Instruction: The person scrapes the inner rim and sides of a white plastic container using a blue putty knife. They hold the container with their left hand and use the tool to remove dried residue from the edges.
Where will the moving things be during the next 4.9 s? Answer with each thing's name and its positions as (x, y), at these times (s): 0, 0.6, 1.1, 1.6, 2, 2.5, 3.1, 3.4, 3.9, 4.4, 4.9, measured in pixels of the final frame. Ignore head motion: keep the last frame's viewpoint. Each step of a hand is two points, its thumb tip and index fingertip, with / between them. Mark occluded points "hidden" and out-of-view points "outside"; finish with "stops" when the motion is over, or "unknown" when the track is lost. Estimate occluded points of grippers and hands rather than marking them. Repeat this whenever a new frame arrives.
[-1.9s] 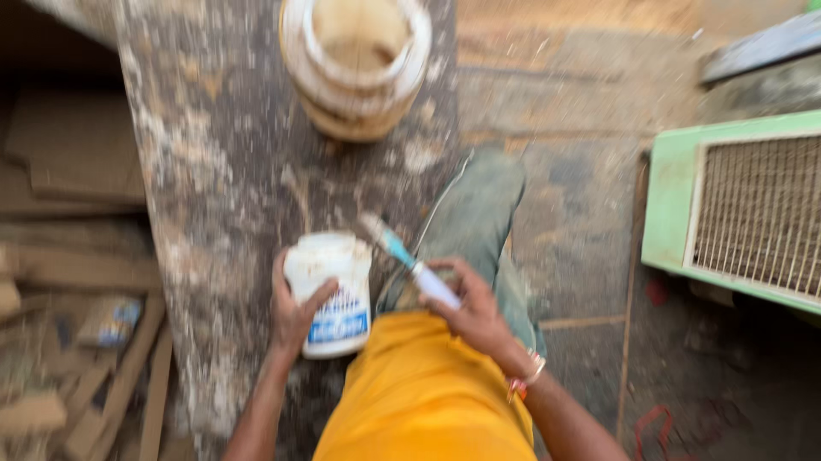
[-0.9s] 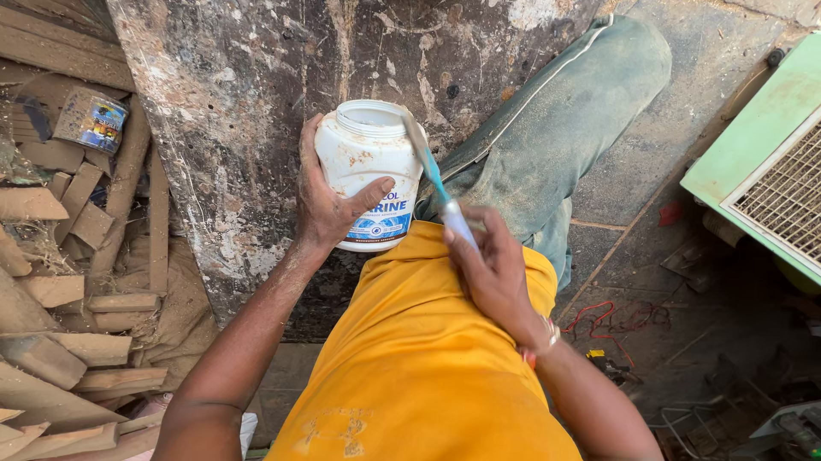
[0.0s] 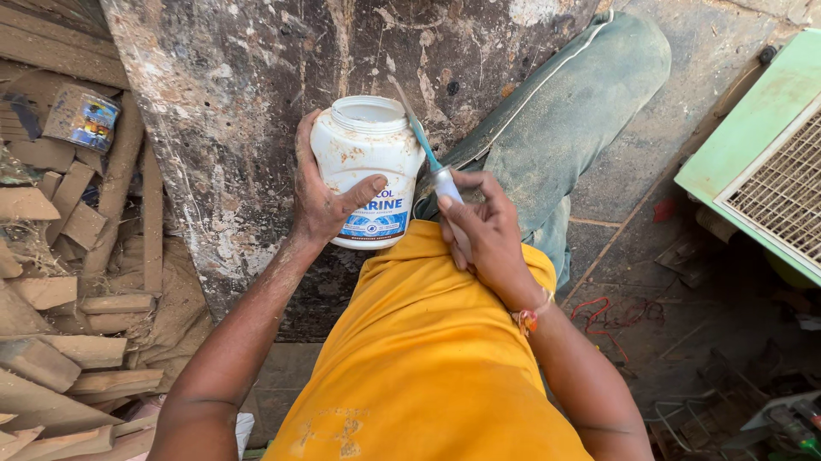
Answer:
blue putty knife with lavender handle: (435, 166) (453, 199) (448, 190) (458, 184) (461, 185) (471, 201) (463, 201) (459, 206) (433, 168) (466, 194) (459, 191)
left hand: (382, 187)/(325, 114) (377, 191)/(326, 118) (370, 190)/(319, 118) (364, 165)/(325, 102) (404, 185)/(323, 106) (390, 183)/(326, 96) (404, 191)/(313, 118) (405, 191)/(312, 121) (400, 185)/(302, 122) (385, 195)/(304, 119) (380, 194)/(296, 122)
right hand: (449, 215)/(450, 194) (467, 230)/(465, 211) (462, 223)/(458, 207) (457, 232)/(460, 201) (463, 227)/(466, 197) (478, 235)/(487, 200) (476, 242)/(481, 206) (474, 244)/(478, 208) (450, 214)/(453, 183) (482, 233)/(481, 200) (476, 229)/(481, 195)

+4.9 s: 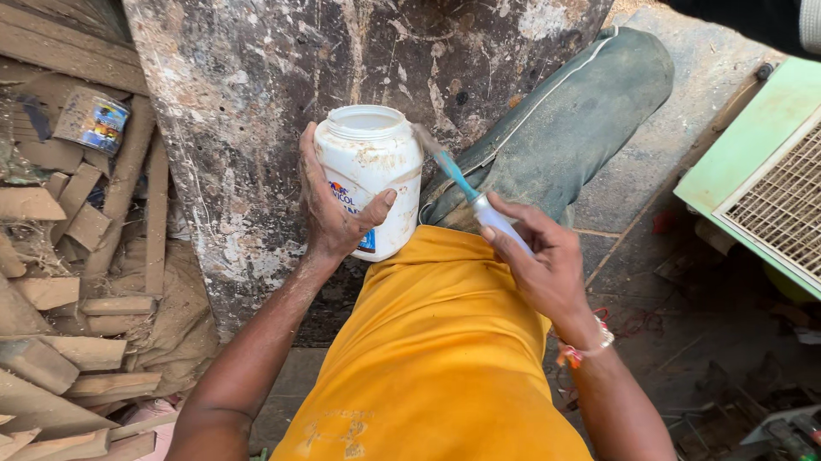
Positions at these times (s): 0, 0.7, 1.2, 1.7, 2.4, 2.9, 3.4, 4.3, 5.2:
white plastic glue jar with blue label: (368, 182) (398, 175) (399, 178) (391, 174) (386, 172) (384, 171) (381, 171) (378, 186) (379, 187)
blue putty knife with lavender handle: (471, 193) (493, 202) (497, 229) (491, 226) (498, 194) (471, 180) (482, 186) (488, 210) (502, 215)
left hand: (391, 196)/(310, 125) (421, 200)/(335, 123) (426, 219)/(360, 148) (420, 211)/(352, 159) (414, 212)/(345, 156) (410, 211)/(347, 155) (404, 209)/(339, 140) (402, 212)/(333, 133) (397, 212)/(332, 134)
right hand: (487, 232)/(492, 197) (506, 241)/(511, 208) (517, 269)/(518, 236) (512, 263)/(510, 234) (518, 225)/(516, 198) (490, 208)/(491, 186) (502, 215)/(501, 187) (505, 244)/(506, 214) (512, 254)/(514, 226)

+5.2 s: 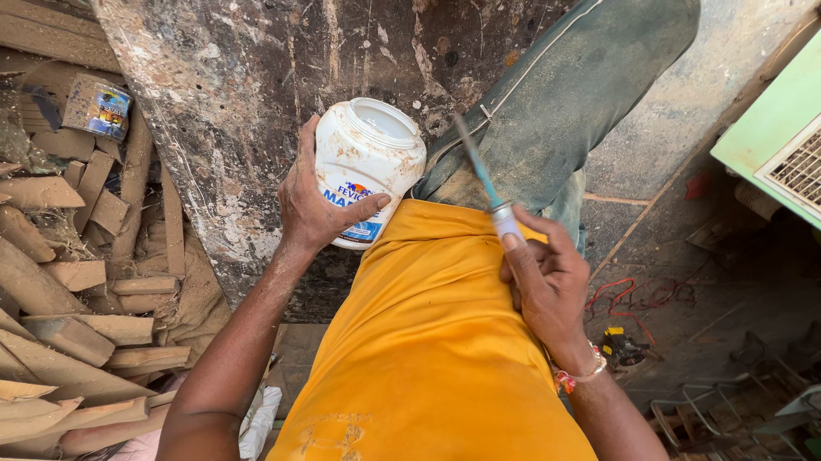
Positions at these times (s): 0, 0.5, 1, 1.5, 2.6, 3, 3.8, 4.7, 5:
white plastic glue jar with blue label: (366, 172) (367, 183) (370, 262) (451, 275) (464, 276) (454, 269) (449, 259) (471, 283) (465, 287)
blue putty knife with lavender handle: (494, 197) (454, 139) (413, 121) stops
left hand: (386, 197)/(313, 116) (398, 206)/(309, 129) (386, 317)/(293, 182) (443, 327)/(409, 220) (442, 332)/(448, 213) (432, 333)/(438, 197) (414, 320)/(421, 188) (444, 335)/(467, 220) (437, 334)/(459, 220)
right hand: (507, 240)/(510, 209) (466, 186)/(474, 151) (466, 219)/(472, 194) (524, 249)/(535, 247) (523, 309)/(537, 306) (519, 325)/(528, 312) (563, 293)/(575, 278) (530, 326)/(537, 320) (573, 293)/(572, 289)

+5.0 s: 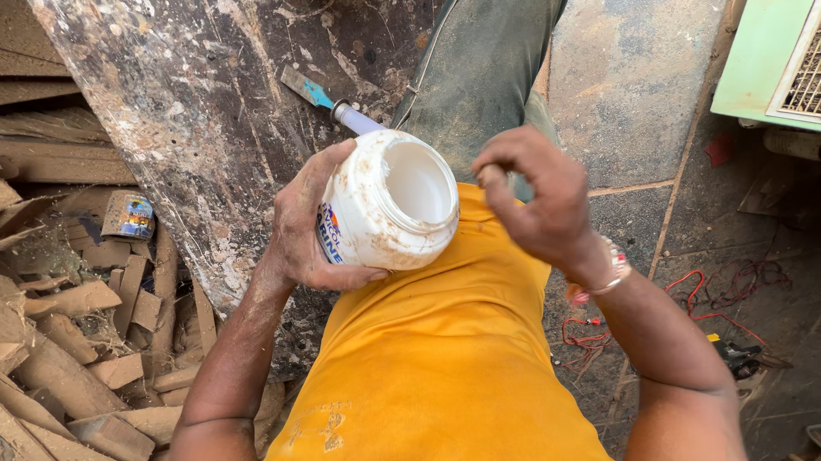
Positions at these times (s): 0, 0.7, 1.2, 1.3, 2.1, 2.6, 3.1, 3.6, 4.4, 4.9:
white plastic glue jar with blue label: (386, 205) (378, 196) (381, 198) (384, 197) (388, 201) (415, 221) (348, 197) (288, 203) (323, 200) (333, 202)
blue putty knife with lavender handle: (332, 106) (332, 106) (332, 106) (332, 106) (332, 106) (332, 106) (332, 106) (315, 122) (352, 173) (347, 151)
left hand: (380, 263)/(353, 140) (370, 263)/(339, 136) (373, 261)/(348, 134) (374, 260)/(349, 132) (377, 262)/(365, 135) (398, 270)/(403, 147) (341, 250)/(319, 132) (303, 231)/(250, 157) (338, 216)/(277, 171) (347, 215)/(282, 172)
right hand: (479, 177)/(474, 171) (455, 215)/(447, 195) (453, 222)/(445, 199) (452, 219)/(445, 196) (466, 226)/(451, 206) (508, 164)/(502, 157) (405, 220)/(406, 201) (349, 158)/(330, 105) (385, 196)/(380, 169) (375, 175)/(372, 151)

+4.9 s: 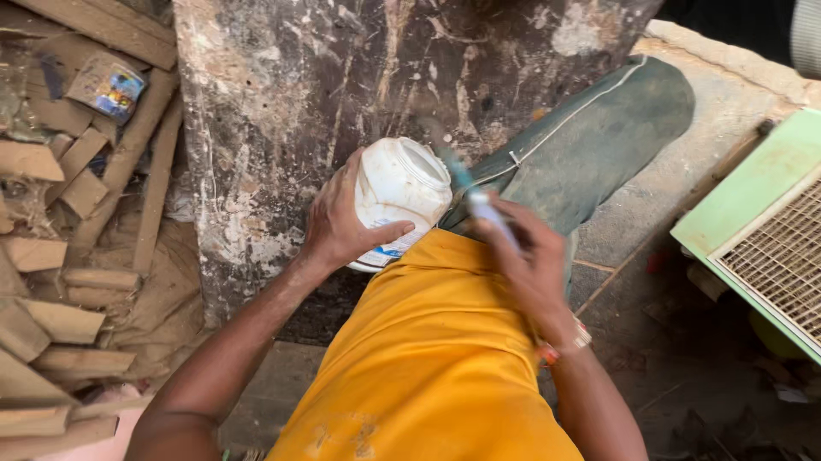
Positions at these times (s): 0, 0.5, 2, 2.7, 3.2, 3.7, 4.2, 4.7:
white plastic glue jar with blue label: (398, 202) (397, 195) (399, 190) (403, 184) (406, 181) (406, 180) (406, 179) (408, 174)
blue putty knife with lavender handle: (471, 190) (474, 217) (482, 221) (457, 192) (488, 199) (483, 212) (465, 188) (506, 201)
left hand: (407, 223)/(354, 140) (407, 223)/(353, 143) (410, 219)/(354, 141) (415, 219)/(356, 140) (416, 216)/(355, 138) stops
right hand: (481, 224)/(485, 194) (491, 254)/(493, 225) (498, 253)/(499, 223) (471, 229)/(476, 197) (507, 240)/(508, 210) (515, 240)/(515, 212) (493, 231)/(494, 200) (507, 227)/(508, 197)

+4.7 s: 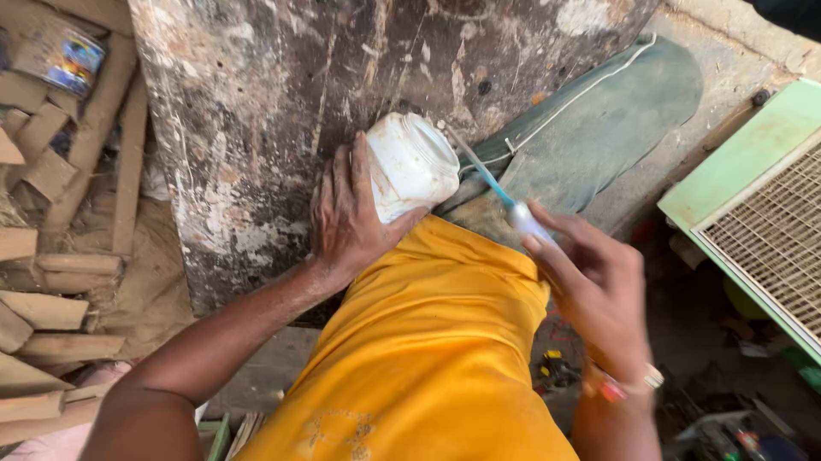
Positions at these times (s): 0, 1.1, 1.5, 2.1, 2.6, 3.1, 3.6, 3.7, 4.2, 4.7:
white plastic glue jar with blue label: (407, 172) (402, 172) (406, 170) (399, 160) (406, 182) (474, 289) (494, 296) (494, 282) outside (651, 310)
blue putty knife with lavender handle: (511, 205) (469, 184) (493, 211) (466, 182) (559, 158) (617, 219) (670, 288) (658, 267) (649, 207) (665, 231)
left hand: (421, 214)/(357, 139) (421, 210)/(355, 136) (421, 209)/(356, 136) (415, 205)/(346, 132) (426, 210)/(379, 65) (417, 339)/(517, 185) (421, 346)/(536, 208) (431, 337)/(535, 200) (584, 439)/outside (580, 351)/outside
right hand: (512, 233)/(512, 200) (503, 238)/(501, 209) (498, 228)/(497, 195) (488, 222)/(490, 192) (548, 199)/(580, 169) (594, 253)/(601, 224) (600, 329)/(609, 295) (596, 309)/(606, 284) (580, 225)/(594, 213) (601, 239)/(614, 230)

